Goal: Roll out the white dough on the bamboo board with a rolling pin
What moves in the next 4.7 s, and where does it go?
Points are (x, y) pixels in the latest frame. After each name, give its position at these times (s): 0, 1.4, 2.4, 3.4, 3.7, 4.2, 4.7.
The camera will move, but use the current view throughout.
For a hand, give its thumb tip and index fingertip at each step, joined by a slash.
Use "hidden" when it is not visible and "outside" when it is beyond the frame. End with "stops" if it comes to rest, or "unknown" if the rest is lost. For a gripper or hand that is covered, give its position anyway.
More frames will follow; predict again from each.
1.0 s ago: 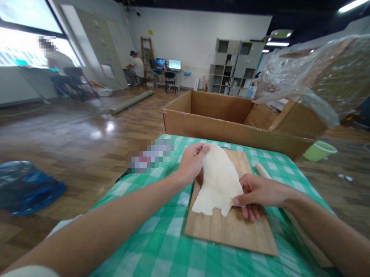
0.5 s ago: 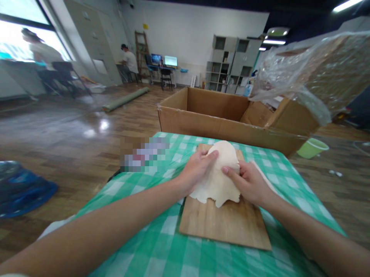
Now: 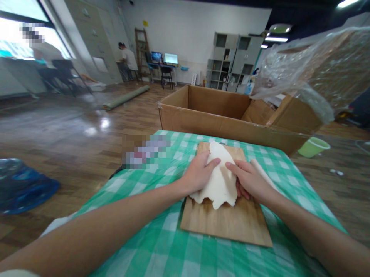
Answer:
white dough sheet: (218, 177) (221, 169) stops
wooden rolling pin: (271, 183) (219, 177) (224, 169) (219, 154) (221, 157) (224, 179) (227, 189)
right hand: (226, 164)/(227, 176) (227, 180)/(228, 176) (234, 158)/(238, 161) (224, 147)/(227, 143) (227, 155)/(226, 153) (231, 180)/(235, 164) (233, 202)/(239, 175)

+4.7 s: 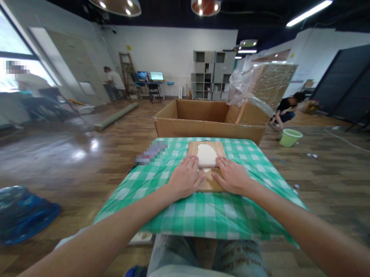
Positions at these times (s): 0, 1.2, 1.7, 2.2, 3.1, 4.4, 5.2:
wooden rolling pin: (207, 165) (204, 147) (205, 146) (204, 149) (202, 160) (206, 169) (207, 170)
left hand: (205, 176)/(199, 160) (203, 140)/(201, 136) unknown

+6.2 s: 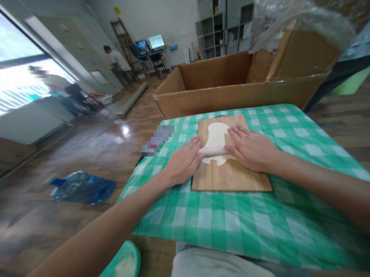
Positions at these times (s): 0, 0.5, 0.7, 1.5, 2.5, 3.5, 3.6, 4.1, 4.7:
white dough sheet: (217, 143) (217, 143) (217, 143) (219, 144) (223, 151) (226, 167) (225, 168) (225, 168) (227, 164)
wooden rolling pin: (214, 152) (221, 162) (223, 168) (279, 149) (271, 162) stops
left hand: (203, 154)/(202, 141) (209, 189)/(207, 159) (208, 188)/(208, 163) (219, 163)/(206, 146) (215, 143)/(213, 151) (214, 144)/(217, 149) (213, 144)/(218, 147) (211, 141)/(217, 146) (214, 140)/(217, 147)
right hand: (226, 147)/(228, 131) (235, 170)/(234, 148) (242, 171)/(237, 161) (293, 163)/(301, 170) (223, 146)/(212, 137) (215, 140)/(209, 138) (214, 146)/(206, 138) (215, 138)/(216, 141) (222, 128)/(227, 140)

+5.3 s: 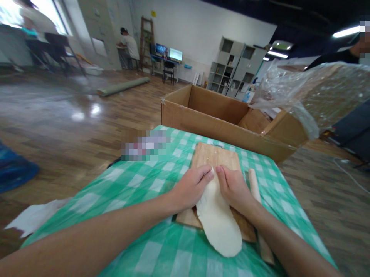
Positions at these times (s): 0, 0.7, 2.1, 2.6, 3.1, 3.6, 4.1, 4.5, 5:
white dough sheet: (217, 214) (219, 214) (208, 212) (207, 209) (204, 221) (205, 208) (201, 221) (206, 209) (201, 208)
left hand: (215, 172)/(211, 185) (216, 178)/(216, 181) (218, 178)/(214, 189) (217, 174)/(214, 183) (214, 177)/(216, 186) (219, 182)/(214, 167) (215, 191)/(219, 186) (218, 184)/(218, 184) (218, 179)/(215, 185)
right hand: (217, 169)/(217, 181) (216, 169)/(219, 180) (218, 164)/(217, 183) (222, 163)/(221, 179) (213, 172)/(214, 182) (221, 165)/(221, 177) (213, 173)/(208, 172) (221, 167)/(216, 176) (219, 169)/(222, 187)

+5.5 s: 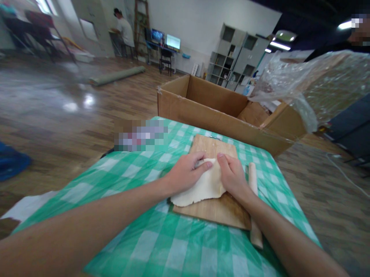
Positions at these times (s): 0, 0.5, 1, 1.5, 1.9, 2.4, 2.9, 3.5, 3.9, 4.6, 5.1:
white dough sheet: (203, 185) (204, 180) (202, 177) (202, 172) (202, 165) (216, 167) (211, 169) (210, 170) (214, 182) (220, 191) (220, 191)
wooden rolling pin: (254, 199) (254, 199) (254, 199) (254, 199) (254, 199) (254, 199) (254, 199) (254, 199) (258, 203) (239, 168) (221, 177)
left hand: (212, 162)/(206, 169) (210, 160)/(205, 166) (207, 157)/(204, 162) (205, 155)/(203, 159) (205, 151)/(202, 155) (213, 180)/(217, 176) (203, 166)/(202, 153) (204, 171)/(196, 159) (208, 188)/(193, 185) (206, 162)/(211, 157) (214, 174)/(217, 167)
right hand: (219, 154)/(219, 170) (229, 148)/(220, 161) (217, 156)/(216, 158) (222, 151)/(215, 153) (225, 150)/(220, 152) (223, 159)/(218, 150) (230, 163)/(228, 163) (230, 163)/(228, 163) (246, 170)/(261, 182) (243, 170)/(241, 173) (229, 179)/(220, 166)

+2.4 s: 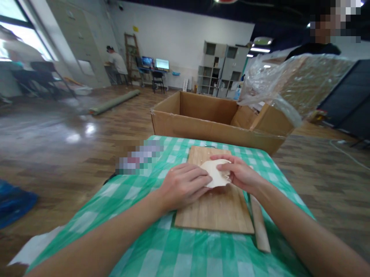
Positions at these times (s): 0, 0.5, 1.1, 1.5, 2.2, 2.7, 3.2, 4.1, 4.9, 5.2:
white dough sheet: (212, 175) (210, 177) (210, 178) (214, 190) (220, 198) stops
wooden rolling pin: (256, 209) (256, 209) (256, 209) (257, 204) (232, 173) (216, 185) (214, 171) (217, 167) (223, 165) (232, 159)
left hand: (209, 189)/(212, 184) (200, 176)/(198, 163) (203, 181)/(193, 170) (207, 197)/(193, 197) (203, 171)/(206, 166) (211, 182)/(214, 174) (209, 170)/(208, 160) (215, 159)/(209, 159) (214, 166)/(214, 160) (215, 170)/(210, 150)
right hand: (216, 167)/(212, 158) (227, 169)/(225, 169) (227, 169)/(226, 169) (242, 173)/(260, 182) (238, 174)/(238, 176) (226, 184)/(217, 173) (218, 162)/(216, 159) (217, 158)/(214, 155) (234, 162)/(233, 164) (244, 155)/(246, 168)

